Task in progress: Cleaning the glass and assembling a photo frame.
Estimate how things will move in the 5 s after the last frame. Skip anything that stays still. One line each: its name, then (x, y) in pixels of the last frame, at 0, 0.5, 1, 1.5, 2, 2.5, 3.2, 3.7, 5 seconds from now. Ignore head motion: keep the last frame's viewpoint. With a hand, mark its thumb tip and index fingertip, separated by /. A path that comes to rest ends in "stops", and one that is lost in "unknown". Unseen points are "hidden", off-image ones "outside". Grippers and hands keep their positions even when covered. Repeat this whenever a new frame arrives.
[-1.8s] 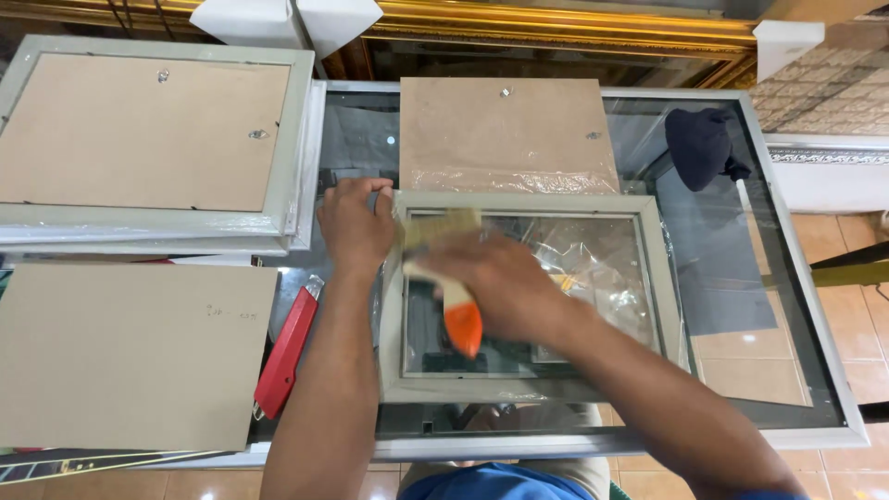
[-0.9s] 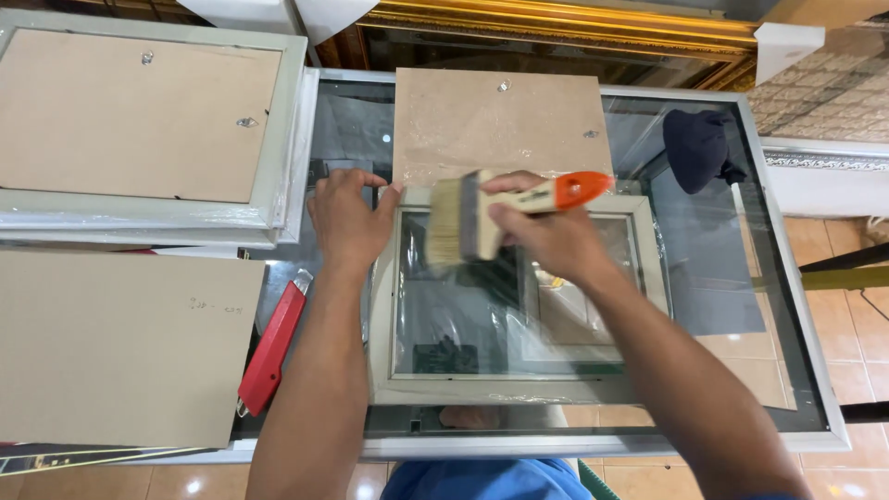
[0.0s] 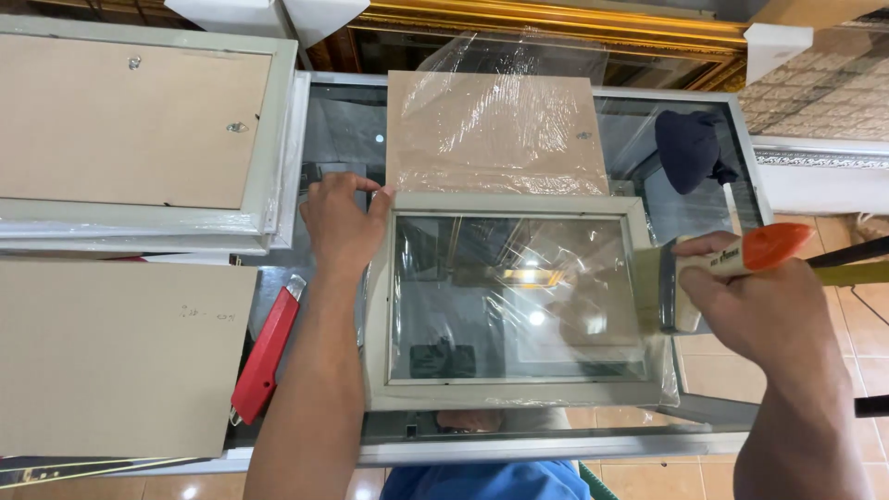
wide paintbrush with orange-tipped handle: (708, 274) (646, 327) (647, 263) (598, 425) (503, 231) (469, 161) (419, 304) (486, 209) (719, 270)
left hand: (387, 192)/(376, 197) (385, 192)/(373, 199) (393, 195)/(377, 198) (391, 192)/(374, 197) (390, 191)/(377, 192) (391, 192)/(376, 192) (348, 181)/(353, 166) (383, 188)/(380, 189) (386, 190)/(376, 195)
right hand: (698, 278)/(685, 264) (637, 337)/(619, 285) (671, 260)/(644, 255) (610, 451)/(574, 426) (528, 255)/(502, 219) (479, 176)/(472, 152) (436, 319)/(396, 293) (477, 207)/(474, 186) (716, 278)/(703, 263)

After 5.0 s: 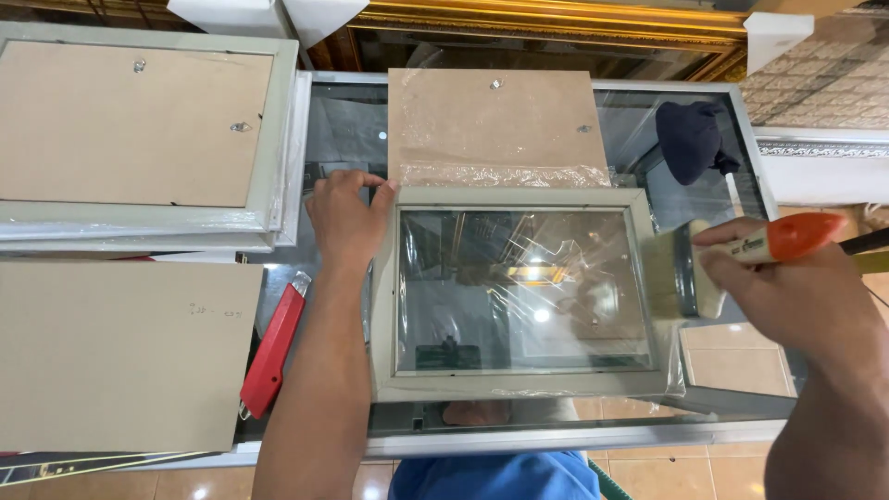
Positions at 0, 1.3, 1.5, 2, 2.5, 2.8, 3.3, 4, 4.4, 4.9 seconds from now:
wide paintbrush with orange-tipped handle: (725, 258) (640, 289) (559, 262) (509, 264) (434, 312) (475, 296) (475, 248) (516, 192) (422, 195) (489, 254)
left hand: (392, 187)/(382, 193) (393, 185)/(381, 194) (392, 185)/(380, 193) (394, 184)/(381, 189) (389, 180)/(377, 188) (398, 159)/(417, 148) (462, 221)/(445, 204) (524, 187)/(522, 175) (441, 196)/(437, 192) (496, 256)/(496, 243)
right hand: (722, 266)/(709, 252) (641, 310)/(610, 287) (554, 284)/(537, 244) (517, 289)/(482, 258) (426, 330)/(408, 307) (466, 305)/(473, 276) (683, 162)/(644, 170) (629, 183)/(628, 187) (638, 172)/(623, 184) (626, 183)/(627, 186)

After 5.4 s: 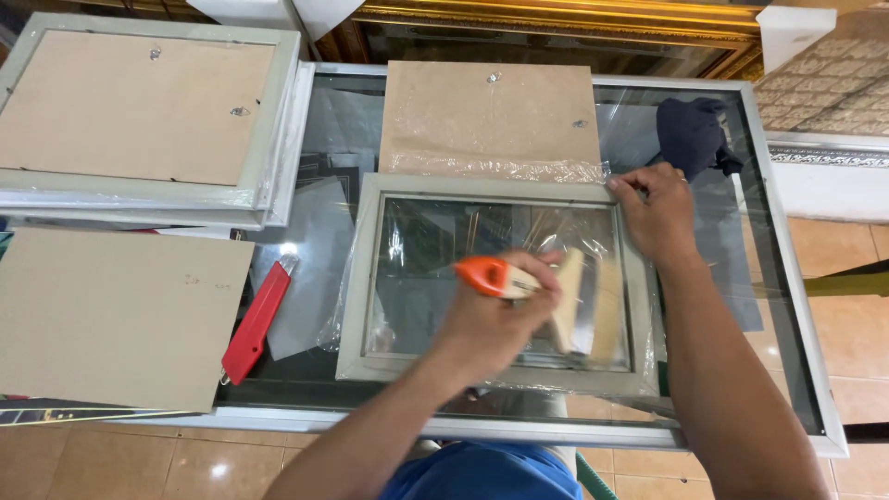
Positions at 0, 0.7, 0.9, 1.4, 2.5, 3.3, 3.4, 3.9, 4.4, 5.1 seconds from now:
wide paintbrush with orange-tipped handle: (549, 294) (384, 298) (409, 148) (454, 178) (552, 135) (615, 306) (612, 232) (626, 196) (575, 248) (493, 356)
left hand: (556, 305)/(558, 297) (393, 296)/(398, 286) (416, 156)/(413, 129) (464, 174)/(459, 157) (558, 140)/(566, 94) (636, 307)/(631, 272) (630, 226)/(621, 204) (594, 189)/(580, 114) (362, 185)/(363, 171) (370, 184)/(372, 176)
right hand: (615, 185)/(617, 186) (605, 188)/(611, 187) (601, 191)/(611, 189) (601, 192)/(610, 191) (622, 186)/(622, 193) (670, 160)/(633, 168) (679, 158)/(634, 171) (604, 225)/(615, 225) (587, 273)/(575, 257) (493, 373)/(454, 363)

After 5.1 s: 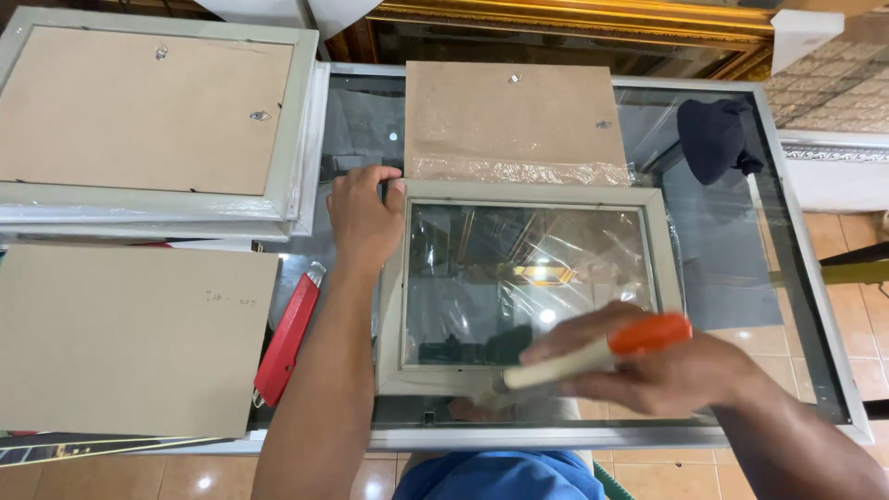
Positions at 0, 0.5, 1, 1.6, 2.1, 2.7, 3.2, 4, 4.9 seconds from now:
wide paintbrush with orange-tipped handle: (569, 364) (484, 432) (506, 228) (473, 273) (651, 270) (691, 293) (475, 252) (544, 187) (695, 377)
left hand: (399, 188)/(400, 180) (397, 187)/(401, 180) (402, 187)/(400, 183) (402, 185)/(397, 183) (411, 193)/(400, 187) (416, 196)/(405, 189) (407, 192)/(401, 189) stops
right hand: (570, 381)/(529, 372) (480, 435)/(432, 414) (468, 242)/(469, 196) (444, 285)/(445, 238) (711, 290)/(709, 249) (711, 330)/(693, 287) (471, 277)/(442, 260) (542, 196)/(518, 173) (665, 403)/(645, 368)

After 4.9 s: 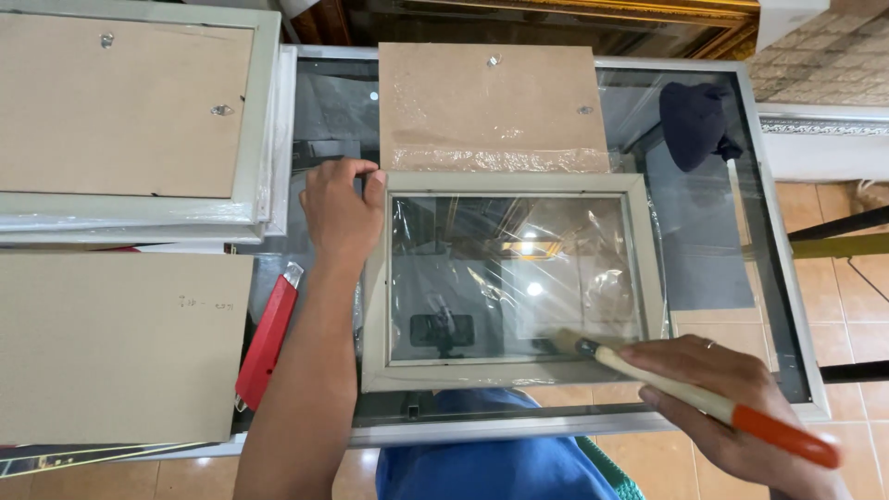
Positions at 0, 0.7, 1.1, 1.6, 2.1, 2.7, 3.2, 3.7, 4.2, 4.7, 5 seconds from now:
wide paintbrush with orange-tipped handle: (674, 386) (786, 286) (717, 272) (731, 274) stops
dark navy cloth: (694, 122) (694, 122) (694, 122) (672, 117) (507, 231) (612, 227) (503, 224) (416, 218) (562, 216) (406, 314) (511, 275)
left hand: (378, 179)/(372, 173) (379, 179)/(373, 174) (380, 176)/(374, 173) (381, 177)/(376, 174) (382, 176)/(377, 174) (397, 179)/(384, 171) (395, 178)/(384, 169) (397, 179)/(388, 172) (394, 175)/(387, 169) (390, 173)/(385, 171) (376, 157)/(363, 134)
right hand: (644, 395)/(625, 359) (770, 294)/(772, 275) (702, 211)/(732, 232) (660, 115)/(676, 112) (490, 248)/(514, 224) (603, 235)/(631, 226) (503, 233)/(516, 214) (409, 244)/(420, 218) (555, 230)/(571, 205) (432, 336)/(403, 310) (508, 287)/(507, 245)

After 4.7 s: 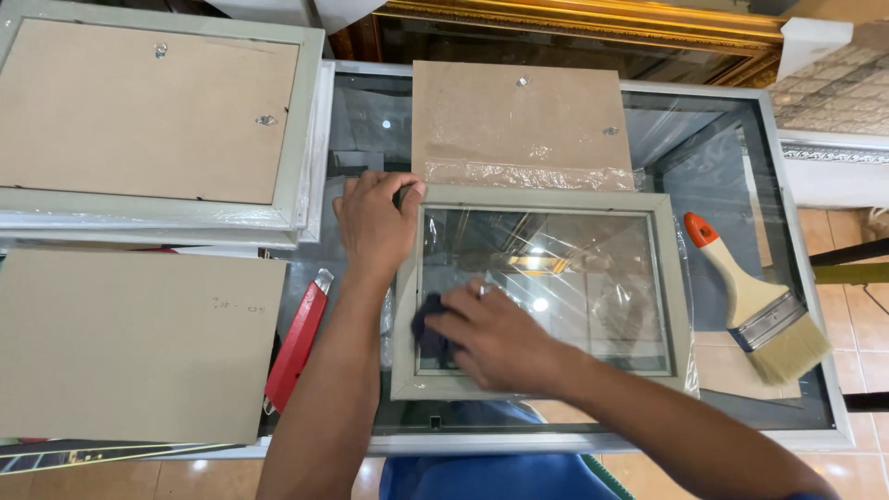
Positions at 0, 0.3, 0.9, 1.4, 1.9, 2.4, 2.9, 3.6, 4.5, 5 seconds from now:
dark navy cloth: (436, 326) (540, 291) (569, 314) (455, 243) (518, 229) (556, 242) (567, 244) (451, 275) (504, 295) (639, 243)
left hand: (422, 188)/(417, 185) (415, 172)/(404, 150) (540, 288)/(568, 239) (465, 241)/(441, 199) (532, 233)/(507, 230) (572, 254)/(552, 241) (582, 250)/(565, 245) (461, 268)/(441, 274) (516, 297)/(491, 291) (634, 258)/(633, 245)
right hand: (458, 349)/(431, 321) (537, 304)/(538, 263) (597, 287)/(577, 249) (621, 247)/(622, 209) (660, 235)/(655, 205) stops

